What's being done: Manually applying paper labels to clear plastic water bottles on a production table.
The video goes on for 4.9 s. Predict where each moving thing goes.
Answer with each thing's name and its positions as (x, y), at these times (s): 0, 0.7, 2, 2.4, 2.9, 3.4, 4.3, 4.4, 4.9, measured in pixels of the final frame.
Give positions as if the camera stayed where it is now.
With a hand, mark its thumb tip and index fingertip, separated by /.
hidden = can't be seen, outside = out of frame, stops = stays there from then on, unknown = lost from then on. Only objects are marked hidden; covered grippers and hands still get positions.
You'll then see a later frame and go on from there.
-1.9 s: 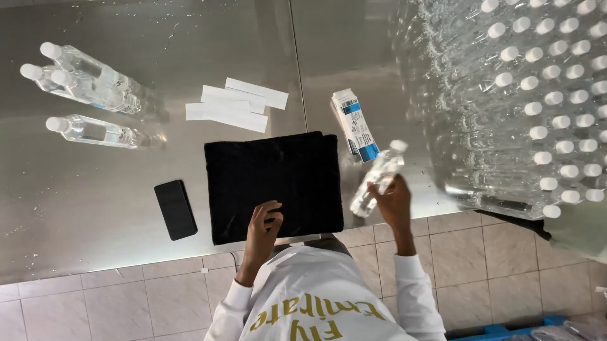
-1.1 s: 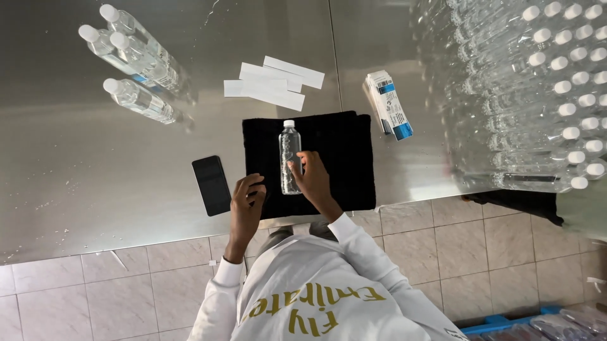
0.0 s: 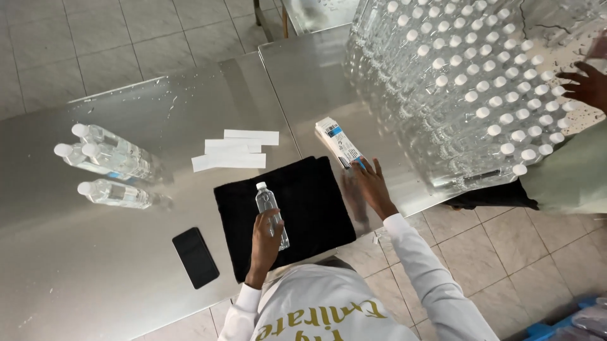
blue and white bottle label: (341, 144) (326, 176) (287, 255) (244, 254) (261, 259) (270, 254) (343, 201) (334, 204) (271, 219)
left hand: (282, 222)/(279, 210) (274, 225)/(272, 214) (265, 252)/(270, 250) (221, 247)/(221, 244) (252, 262)/(238, 244) (263, 253)/(281, 250) (177, 165)/(176, 169) (191, 170)/(174, 169) (262, 232)/(256, 218)
right hand: (362, 178)/(352, 163) (344, 180)/(335, 176) (287, 245)/(290, 240) (272, 296)/(268, 290) (272, 250)/(273, 249) (271, 256)/(270, 256) (353, 203)/(354, 197) (345, 206)/(345, 200) (262, 244)/(262, 219)

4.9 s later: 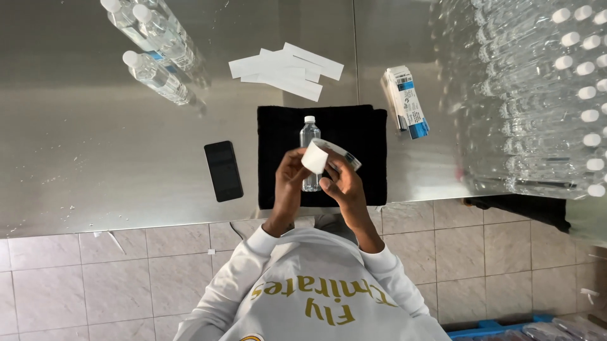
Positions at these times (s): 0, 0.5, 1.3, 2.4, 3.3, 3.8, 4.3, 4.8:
clear plastic water bottle: (310, 153) (310, 153) (310, 153) (310, 153) (315, 152) (277, 168) (270, 182) (301, 187)
blue and white bottle label: (327, 154) (289, 160) (317, 179) (316, 175) (311, 174) (313, 178) (295, 187) (272, 187)
left hand: (312, 165)/(308, 149) (278, 165)/(281, 161) (313, 174)/(312, 191) (317, 172)/(309, 179) (308, 176)/(299, 191) (264, 173)/(235, 134) (282, 162)/(258, 157) (325, 191)/(301, 161)
right hand: (320, 178)/(322, 151) (319, 173)/(328, 164) (328, 179)/(334, 172) (325, 171)/(329, 174) (316, 174)/(341, 167) (315, 191)/(333, 145) (287, 202)/(303, 167) (293, 203)/(306, 174)

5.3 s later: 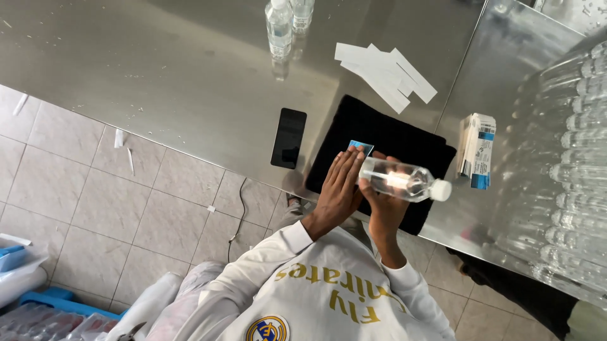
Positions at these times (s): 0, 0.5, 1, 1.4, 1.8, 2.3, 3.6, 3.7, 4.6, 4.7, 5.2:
clear plastic water bottle: (400, 180) (323, 123) (297, 47) (280, 20) stops
clear plastic water bottle: hidden hidden hidden hidden hidden hidden (409, 194) (418, 194) (358, 166) (368, 169) (376, 172)
black smartphone: (288, 138) (288, 138) (288, 138) (288, 138) (288, 138) (288, 138) (337, 138) (339, 137) (333, 143) stops
left hand: (365, 180)/(365, 156) (335, 138)/(315, 113) (311, 64)/(277, 49) (279, 30)/(255, 24) (352, 131)/(336, 105) (390, 164)/(383, 144) (345, 153)/(323, 115) (346, 153)/(328, 115) (369, 165)/(356, 150) (379, 170)/(366, 151) (390, 170)/(381, 157)
right hand: (359, 180)/(392, 159) (342, 172)/(360, 146) (378, 189)/(390, 176) (402, 185)/(412, 174) (542, 226)/(562, 228) (568, 159)/(602, 186) (409, 178)/(428, 188) (415, 178)/(437, 189) (371, 165)/(380, 161) (377, 170)/(390, 165) (469, 191)/(481, 169)

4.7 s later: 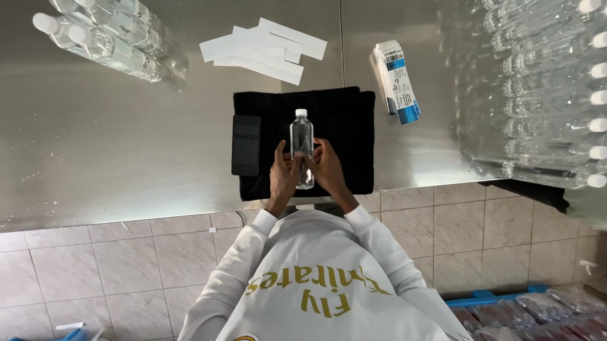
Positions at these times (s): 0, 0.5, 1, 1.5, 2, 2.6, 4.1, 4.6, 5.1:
clear plastic water bottle: (303, 150) (312, 149) (318, 141) (314, 147) stops
blue and white bottle label: (399, 82) (402, 81) (414, 112) (386, 142) (351, 180) (326, 184) (409, 127) (334, 113) (327, 142)
white backing paper strip: hidden hidden hidden hidden hidden (315, 167) (278, 42) (285, 41) (285, 41)
left hand: (299, 155)/(283, 140) (312, 149)/(301, 137) (344, 142)/(345, 128) (375, 144)/(373, 142) (340, 172)/(345, 169) (306, 158)/(307, 151) (246, 39)/(231, 35) (327, 164)/(317, 143) (321, 177)/(301, 154)
right hand: (299, 155)/(314, 141) (404, 130)/(402, 105) (422, 126)/(427, 113) (379, 151)/(390, 133) (348, 178)/(354, 166) (349, 213)/(350, 198) (436, 135)/(433, 131) (330, 152)/(326, 138) (326, 170)/(320, 166)

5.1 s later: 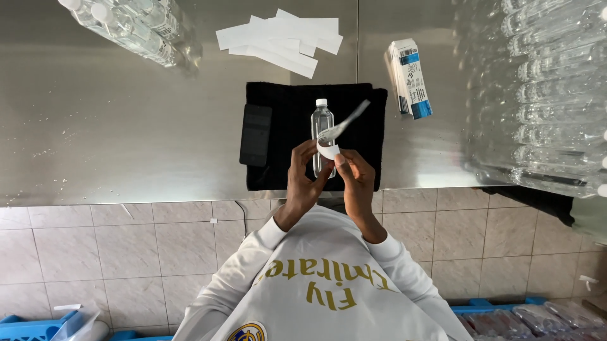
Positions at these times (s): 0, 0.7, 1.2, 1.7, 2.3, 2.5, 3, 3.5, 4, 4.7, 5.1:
clear plastic water bottle: (323, 138) (323, 138) (323, 138) (323, 138) (324, 137) (322, 134) (302, 142) (312, 145) (317, 148) (185, 131) (133, 72)
blue and white bottle label: (340, 131) (334, 153) (326, 162) (326, 161) (324, 159) (319, 155) (328, 158) (327, 169) (286, 146) hidden hidden
left hand: (332, 164)/(314, 140) (320, 154)/(321, 152) (316, 164)/(312, 171) (317, 163)/(314, 169) (315, 163)/(312, 171) (312, 161)/(308, 159) (313, 127)/(298, 116) (328, 142)/(305, 126) (288, 173)/(277, 152) (219, 130)/(200, 120) (163, 70)/(115, 67)
right hand: (338, 158)/(331, 153) (346, 155)/(345, 153) (338, 161)/(341, 161) (338, 159)/(340, 161) (329, 163)/(351, 152) (326, 159)/(345, 150) (332, 170)/(354, 135) (308, 174)/(324, 134) (281, 168)/(292, 130) (260, 152)/(268, 133) (271, 144)/(274, 133)

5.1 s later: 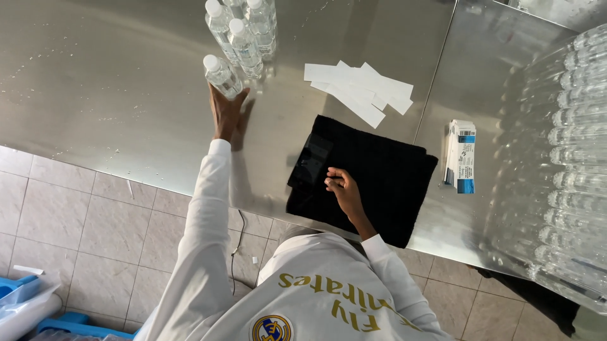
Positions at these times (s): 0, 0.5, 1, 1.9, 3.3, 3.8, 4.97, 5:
clear plastic water bottle: (224, 79) (224, 63) stops
clear plastic water bottle: hidden hidden hidden (566, 281) (346, 157) (359, 175) (374, 185) (374, 185)
blue and white bottle label: (465, 157) (465, 157) (465, 157) (465, 157) (465, 157) (465, 156) (382, 196) (382, 197)
black smartphone: (311, 161) (311, 161) (293, 157) (227, 141) stops
left hand: (249, 85)/(207, 69) (289, 130)/(254, 110) (300, 179)/(277, 143) (291, 158)/(272, 126) (351, 173)/(335, 145) (364, 190)/(352, 154) (373, 179)/(373, 182) (373, 179)/(372, 182)
right hand: (326, 179)/(329, 169) (325, 167)/(330, 158) (322, 176)/(324, 165) (569, 272)/outside (358, 162)/(364, 156) (464, 198)/(466, 183) (394, 182)/(412, 172) (398, 182)/(411, 174)

